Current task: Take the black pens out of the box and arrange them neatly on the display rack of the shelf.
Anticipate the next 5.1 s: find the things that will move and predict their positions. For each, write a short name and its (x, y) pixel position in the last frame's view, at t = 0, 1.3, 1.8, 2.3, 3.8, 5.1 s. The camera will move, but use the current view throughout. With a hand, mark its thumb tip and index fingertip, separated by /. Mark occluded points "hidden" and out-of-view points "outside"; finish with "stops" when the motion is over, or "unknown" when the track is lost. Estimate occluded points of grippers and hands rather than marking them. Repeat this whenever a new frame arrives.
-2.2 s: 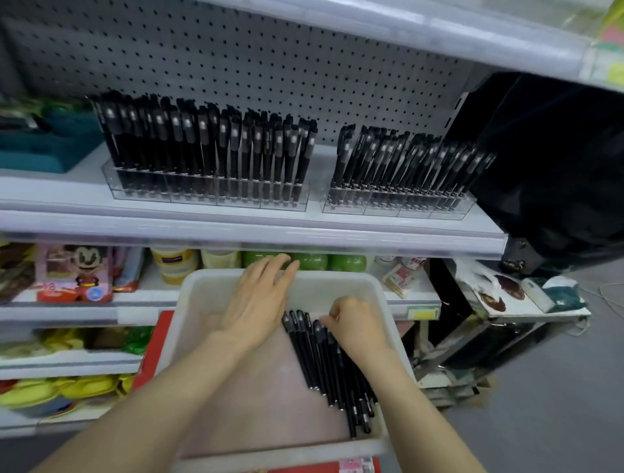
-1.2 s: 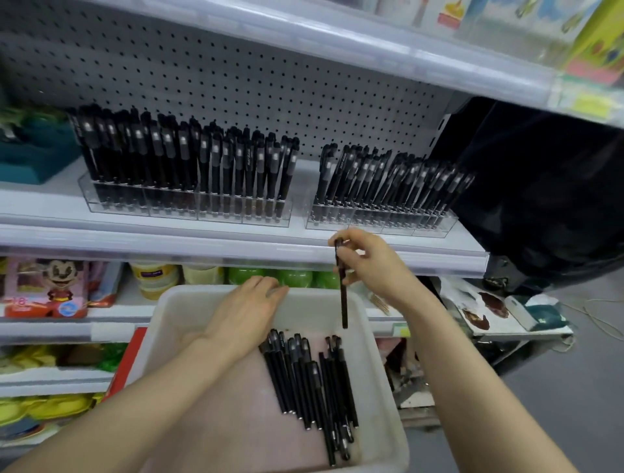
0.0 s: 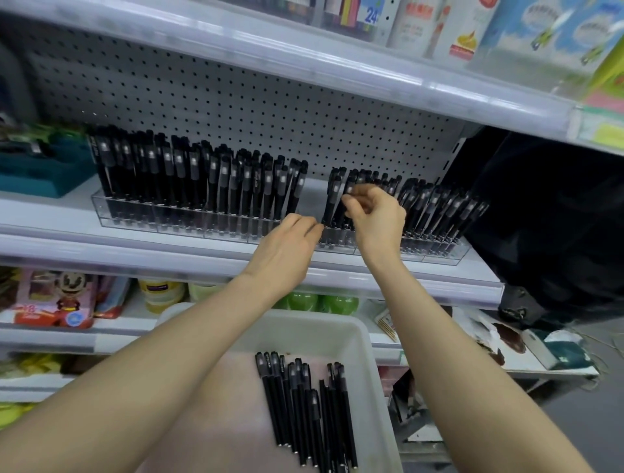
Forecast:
black capped pen: hidden (299, 418) (299, 426) (327, 317) hidden hidden
left hand: (294, 254)/(314, 226) (257, 337)/(273, 305) (259, 336)/(274, 304) (263, 324)/(280, 300) (285, 294)/(303, 274) (246, 345)/(272, 304)
right hand: (345, 194)/(347, 192) (287, 378)/(304, 378) (276, 400)/(286, 393) (325, 290)/(328, 294) (350, 246)/(350, 242) (288, 382)/(295, 379)

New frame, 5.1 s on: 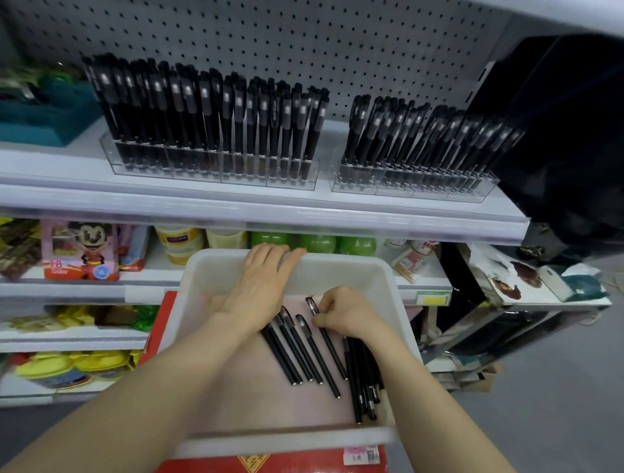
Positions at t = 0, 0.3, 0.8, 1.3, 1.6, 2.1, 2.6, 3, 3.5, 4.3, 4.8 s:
black capped pen: (327, 338) (367, 249) (430, 112) (408, 135) hidden hidden hidden hidden hidden hidden hidden
black capped pen: (278, 352) (278, 352) (278, 352) (278, 352) (278, 352) (278, 352) (278, 352) (289, 325) (359, 256) (427, 124) (415, 143)
left hand: (272, 288)/(295, 249) (284, 271)/(305, 243) (316, 194)/(340, 166) (318, 196)/(343, 164) (304, 214)/(332, 184) (257, 273)/(270, 238) (252, 278)/(269, 244) (251, 280)/(269, 244) (286, 250)/(302, 227) (327, 191)/(348, 165) (319, 209)/(344, 181)
right hand: (316, 320)/(322, 318) (364, 234)/(368, 231) (427, 100)/(434, 97) (393, 135)/(395, 135) (398, 149)/(403, 144) (287, 317)/(285, 313) (312, 316)/(314, 317) (289, 324)/(298, 321) (346, 259)/(349, 256) (419, 126)/(419, 131) (403, 153)/(406, 147)

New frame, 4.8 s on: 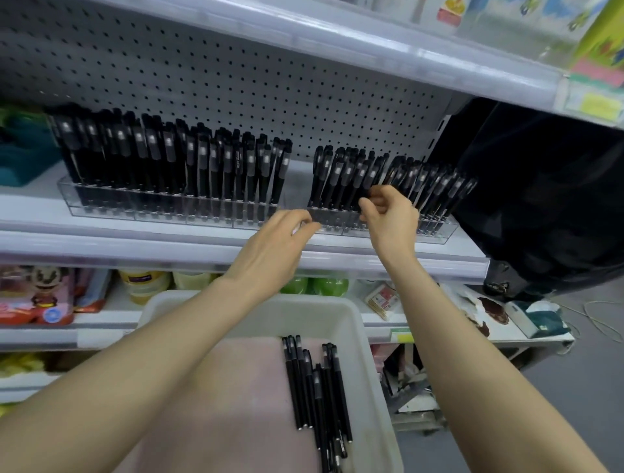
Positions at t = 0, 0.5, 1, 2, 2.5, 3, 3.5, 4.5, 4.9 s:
black capped pen: (292, 382) (292, 382) (285, 385) (404, 170) (378, 191) hidden hidden hidden hidden
black capped pen: hidden hidden hidden (298, 380) (298, 380) (298, 380) (297, 382) (354, 268) (425, 176)
left hand: (285, 250)/(310, 223) (245, 320)/(266, 286) (247, 320)/(267, 288) (293, 235)/(316, 208) (296, 234)/(315, 208) (283, 280)/(304, 255) (249, 322)/(272, 287) (289, 277)/(304, 266) (318, 232)/(335, 204)
right hand: (366, 198)/(369, 192) (296, 323)/(301, 331) (280, 368)/(290, 367) (403, 166)/(406, 169) (373, 191)/(373, 189) (370, 230)/(370, 223) (295, 352)/(302, 360) (352, 256)/(355, 258) (421, 171)/(421, 179)

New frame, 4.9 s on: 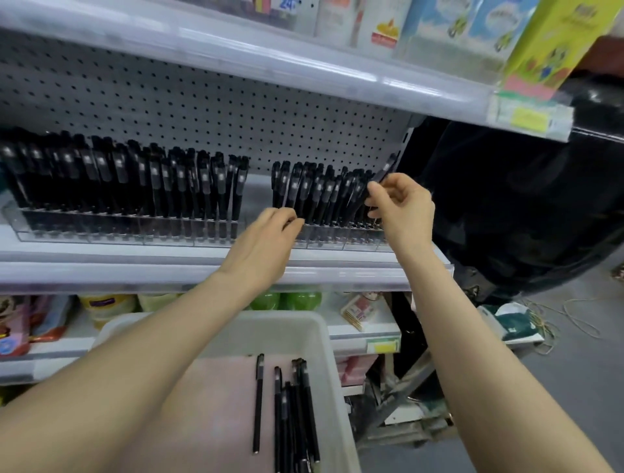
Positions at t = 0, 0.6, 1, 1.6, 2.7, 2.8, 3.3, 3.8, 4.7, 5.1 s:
black capped pen: (374, 189) (351, 191) (349, 203) hidden hidden hidden hidden hidden hidden hidden
black capped pen: (278, 419) (278, 419) (278, 419) (278, 419) (324, 278) (351, 247) (372, 189) (357, 208) hidden hidden
black capped pen: (258, 404) (258, 404) (258, 404) (258, 404) (258, 404) (258, 404) (258, 404) (258, 404) (254, 440) (255, 429)
left hand: (280, 247)/(296, 218) (270, 253)/(288, 223) (267, 260)/(287, 229) (222, 350)/(246, 311) (246, 318)/(263, 298) (260, 291)/(279, 265) (274, 253)/(289, 223) (274, 254)/(292, 223) (219, 350)/(242, 309) (222, 351)/(245, 311)
right hand: (374, 184)/(375, 191) (353, 184)/(354, 188) (345, 211)/(346, 210) (285, 322)/(281, 324) (329, 270)/(330, 272) (357, 237)/(358, 241) (370, 188)/(369, 189) (352, 209)/(354, 207) (261, 380)/(275, 381) (258, 386)/(271, 386)

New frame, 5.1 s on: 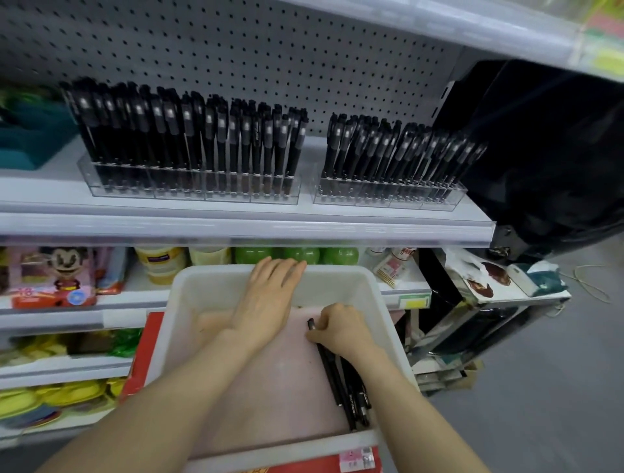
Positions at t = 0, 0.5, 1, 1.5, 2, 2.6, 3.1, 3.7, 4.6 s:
black capped pen: (326, 363) (362, 257) (461, 141) (429, 159) hidden hidden hidden hidden hidden
black capped pen: (342, 392) (342, 392) (342, 392) (342, 392) (342, 392) (339, 381) (329, 320) (447, 183) (434, 161)
left hand: (278, 301)/(298, 265) (294, 276)/(313, 255) (321, 208)/(338, 175) (319, 212)/(336, 180) (317, 241)/(335, 220) (278, 300)/(299, 267) (283, 296)/(300, 268) (351, 206)/(366, 179) (348, 208)/(364, 180)
right hand: (313, 332)/(324, 333) (357, 248)/(362, 236) (452, 132)/(455, 134) (416, 161)/(414, 162) (409, 191)/(415, 181) (325, 348)/(341, 341) (331, 301)/(335, 306) (456, 167)/(455, 171) (428, 161)/(424, 158)

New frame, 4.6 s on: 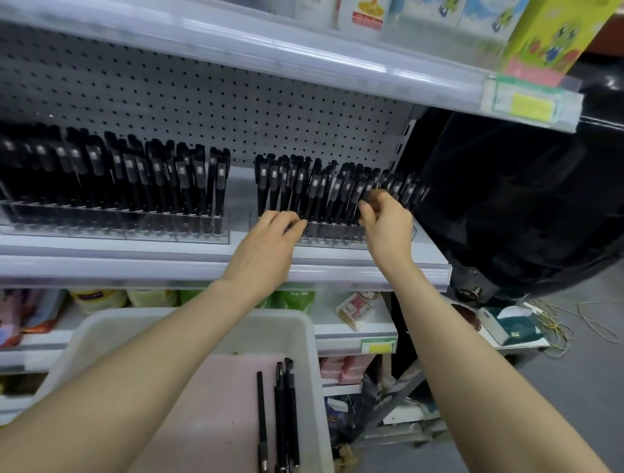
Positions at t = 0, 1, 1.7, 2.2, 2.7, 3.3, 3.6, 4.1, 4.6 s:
black capped pen: hidden hidden (267, 310) (389, 204) (380, 200) hidden hidden hidden hidden
black capped pen: hidden hidden (281, 410) (281, 410) (281, 410) (281, 410) (281, 410) (279, 371) (277, 328)
black capped pen: (262, 423) (253, 432) (263, 445) stops
left hand: (282, 249)/(299, 220) (208, 341)/(229, 302) (246, 319)/(245, 312) (271, 254)/(289, 220) (266, 250)/(285, 219) (243, 289)/(267, 261) (203, 335)/(224, 305) (193, 345)/(219, 307) (212, 327)/(229, 308)
right hand: (366, 201)/(366, 198) (264, 387)/(267, 381) (276, 311)/(274, 299) (396, 199)/(388, 193) (371, 201)/(372, 206) (357, 237)/(360, 223) (288, 306)/(285, 301) (285, 382)/(278, 373) (278, 306)/(284, 305)

